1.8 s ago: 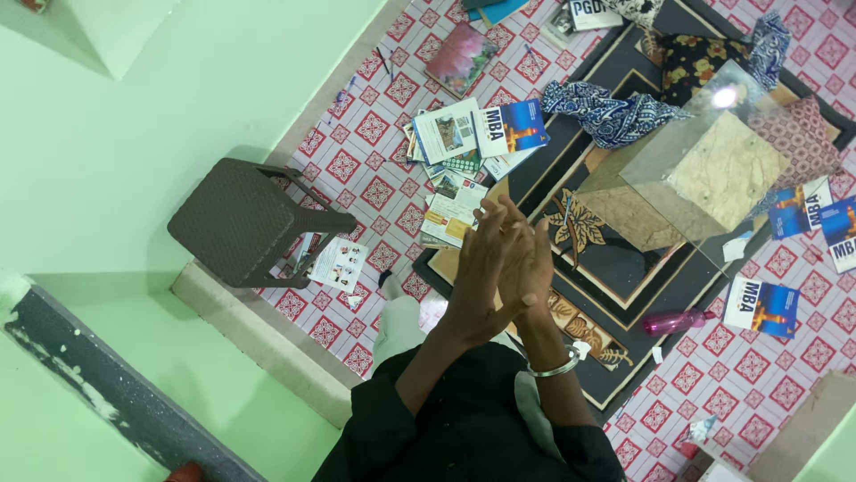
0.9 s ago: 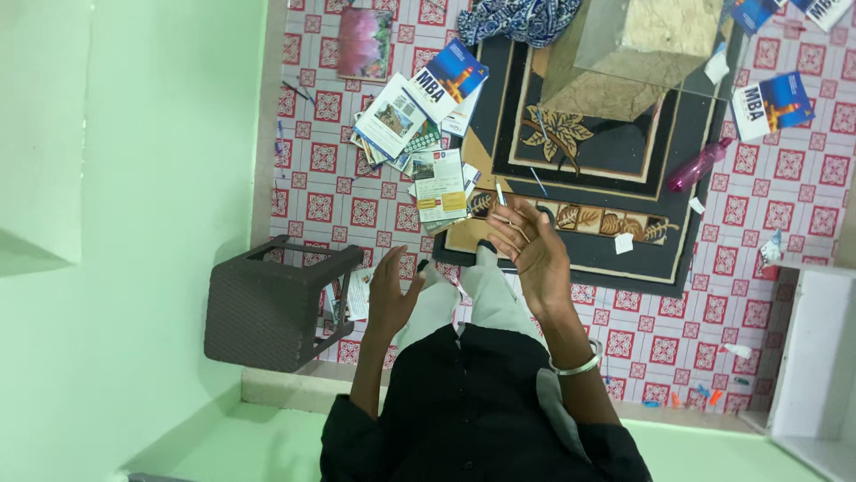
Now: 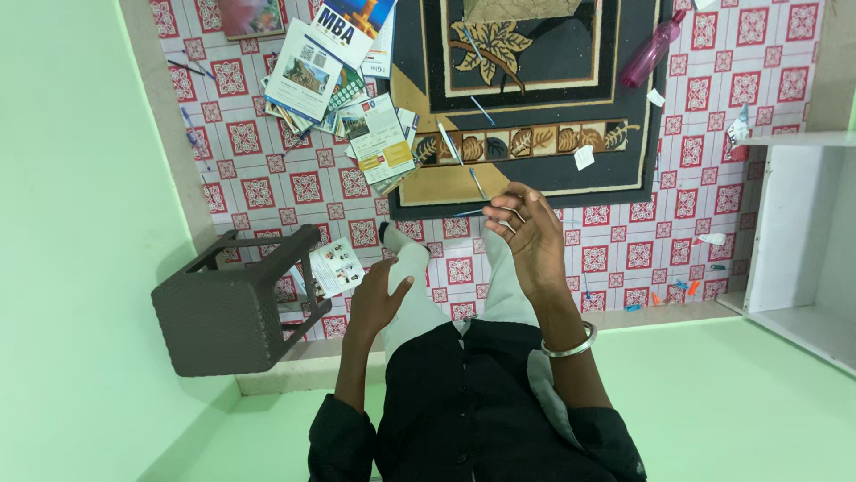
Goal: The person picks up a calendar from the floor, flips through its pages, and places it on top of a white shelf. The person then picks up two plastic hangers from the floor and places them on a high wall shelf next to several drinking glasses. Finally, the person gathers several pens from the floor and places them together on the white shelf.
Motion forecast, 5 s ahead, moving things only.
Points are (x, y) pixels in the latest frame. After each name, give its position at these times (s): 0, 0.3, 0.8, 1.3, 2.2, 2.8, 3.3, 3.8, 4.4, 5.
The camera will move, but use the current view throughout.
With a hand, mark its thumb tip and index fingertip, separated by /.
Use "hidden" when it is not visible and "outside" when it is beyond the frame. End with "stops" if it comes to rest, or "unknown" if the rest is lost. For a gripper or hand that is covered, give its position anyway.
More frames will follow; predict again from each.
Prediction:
thick white pen: (449, 142) (449, 142) (449, 142) (449, 142) (446, 139) (455, 147) (469, 147) (474, 151) (466, 156) (468, 157)
blue ballpoint pen: (476, 183) (476, 183) (476, 183) (476, 183) (476, 183) (476, 183) (476, 183) (465, 160) hidden hidden
left hand: (411, 279)/(393, 259) (473, 318)/(446, 331) (611, 275)/(596, 291) (586, 273)/(586, 279) (454, 150)/(450, 153) (462, 156)/(458, 158) (480, 175)/(470, 180) (463, 162)/(462, 162) (470, 157)/(466, 157) (467, 148)/(469, 148)
right hand: (537, 194)/(508, 189) (538, 154)/(517, 164) (569, 95)/(555, 112) (495, 131)/(488, 139) (459, 156)/(463, 152) (467, 148)/(466, 148) (465, 149)/(467, 147) (469, 155)/(472, 150) (469, 165)/(470, 158) (483, 132)/(484, 126)

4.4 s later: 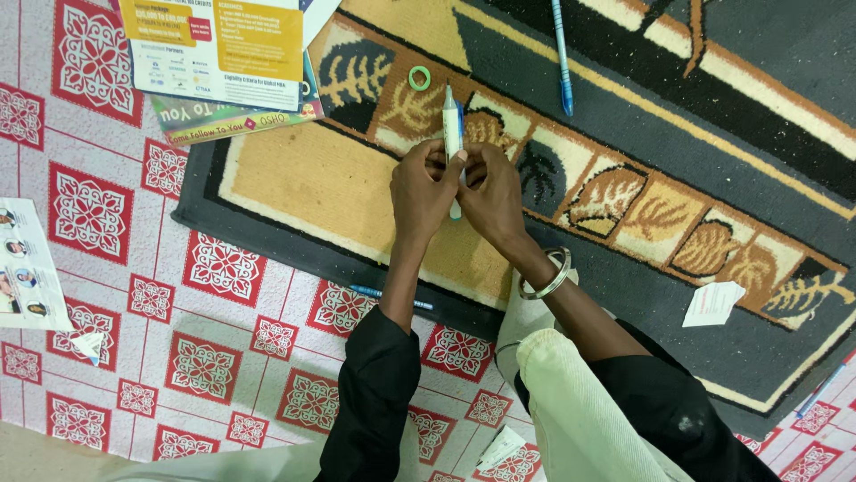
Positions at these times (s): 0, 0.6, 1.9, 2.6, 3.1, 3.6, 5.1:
thick white pen: (452, 145) (452, 153) (474, 126) (482, 109) (482, 107) (489, 123) (449, 118)
left hand: (463, 153)/(453, 147) (466, 122)/(473, 127) (496, 121)/(498, 96) (493, 123)/(494, 95) (498, 138)/(494, 131) (506, 140)/(506, 149) (475, 109)/(465, 147)
right hand: (452, 173)/(461, 156) (537, 102)/(546, 87) (505, 118)/(507, 91) (489, 120)/(508, 83) (475, 124)/(496, 124) (481, 109)/(500, 118) outside

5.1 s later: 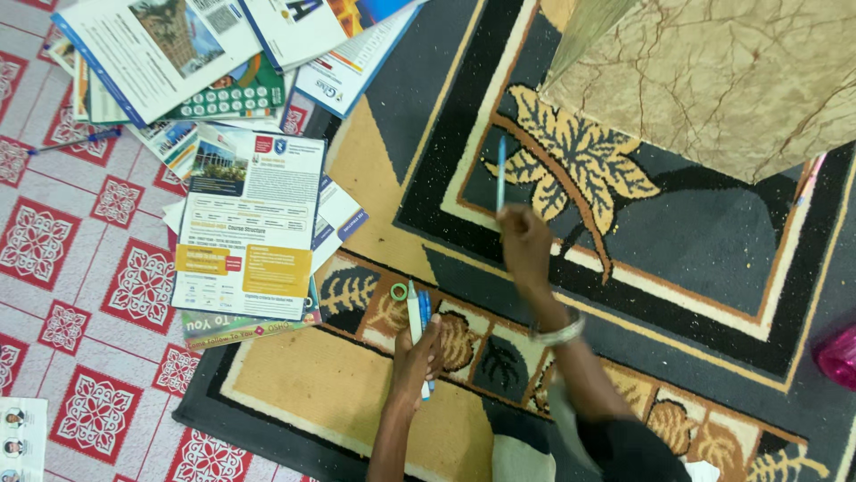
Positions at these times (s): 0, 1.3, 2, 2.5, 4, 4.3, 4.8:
thick white pen: (417, 335) (286, 418) (346, 364) (349, 367) outside outside outside
left hand: (440, 318)/(435, 345) (279, 399)/(315, 401) (357, 360)/(378, 344) (377, 365)/(388, 367) outside outside outside
right hand: (503, 213)/(502, 220) outside/(380, 470) (370, 381)/(367, 365) (398, 404)/(403, 402) outside outside outside

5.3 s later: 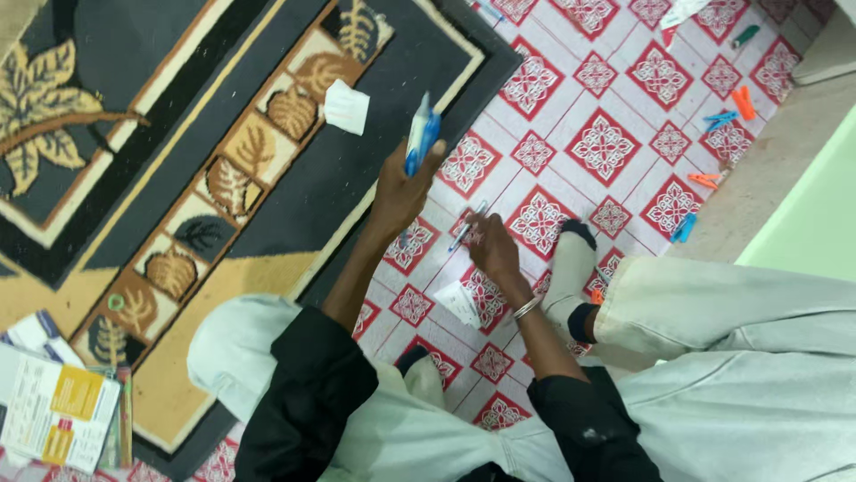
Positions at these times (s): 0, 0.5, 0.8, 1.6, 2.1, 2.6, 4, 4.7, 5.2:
thick white pen: (416, 138) (444, 125) (478, 129) (440, 117) (455, 134) (452, 117) (394, 106) (380, 63) (413, 4)
blue ballpoint pen: (467, 228) (487, 219) (499, 174) (466, 187) hidden hidden hidden hidden hidden
blue ballpoint pen: (487, 9) (487, 9) (487, 9) (487, 9) (487, 9) (487, 9) (487, 9) (479, 7) (436, 41)
left hand: (442, 144)/(436, 163) (466, 135)/(460, 159) (496, 136)/(495, 160) (477, 119)/(469, 146) (503, 150)/(495, 152) (497, 124)/(484, 155) (401, 89)/(418, 110) (389, 52)/(409, 80) outside/(442, 34)
right hand: (470, 241)/(468, 223) (480, 220)/(485, 213) (501, 181)/(506, 171) (508, 198)/(483, 200) (542, 188)/(495, 168) (520, 156)/(494, 183) (462, 47)/(471, 37) (483, 7)/(490, 4) outside/(442, 16)

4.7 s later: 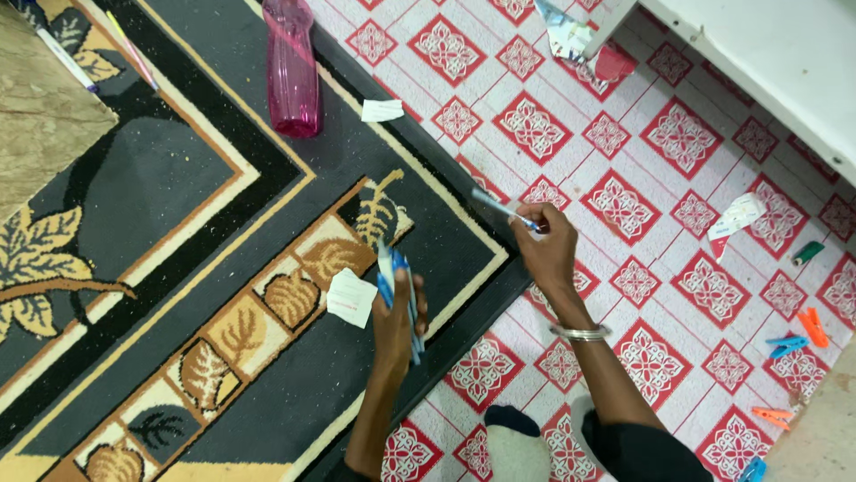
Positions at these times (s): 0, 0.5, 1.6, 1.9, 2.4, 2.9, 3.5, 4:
thick white pen: (389, 277) (431, 245) (162, 28) outside outside (756, 281) outside (618, 473)
blue ballpoint pen: (508, 212) (453, 279) hidden hidden hidden hidden hidden hidden
left hand: (400, 274)/(421, 291) (451, 246)/(461, 272) outside/(234, 50) outside outside/(449, 29) (778, 310)/(761, 331) outside outside
right hand: (513, 219)/(520, 215) (457, 252)/(462, 261) (236, 53)/(239, 32) outside (413, 22)/(446, 31) (764, 319)/(776, 331) outside outside

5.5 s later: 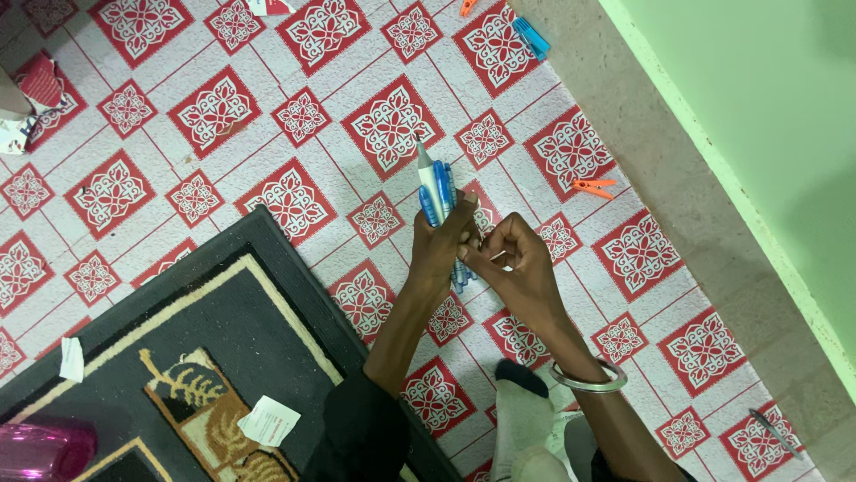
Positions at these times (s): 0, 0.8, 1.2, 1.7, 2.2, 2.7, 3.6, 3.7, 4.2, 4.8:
thick white pen: (432, 190) (410, 193) (212, 240) hidden hidden hidden hidden hidden hidden hidden
left hand: (472, 203)/(468, 213) (454, 182)/(447, 229) (256, 215)/(279, 274) unknown
right hand: (464, 253)/(485, 253) (450, 282)/(451, 255) (458, 274)/(428, 222) unknown

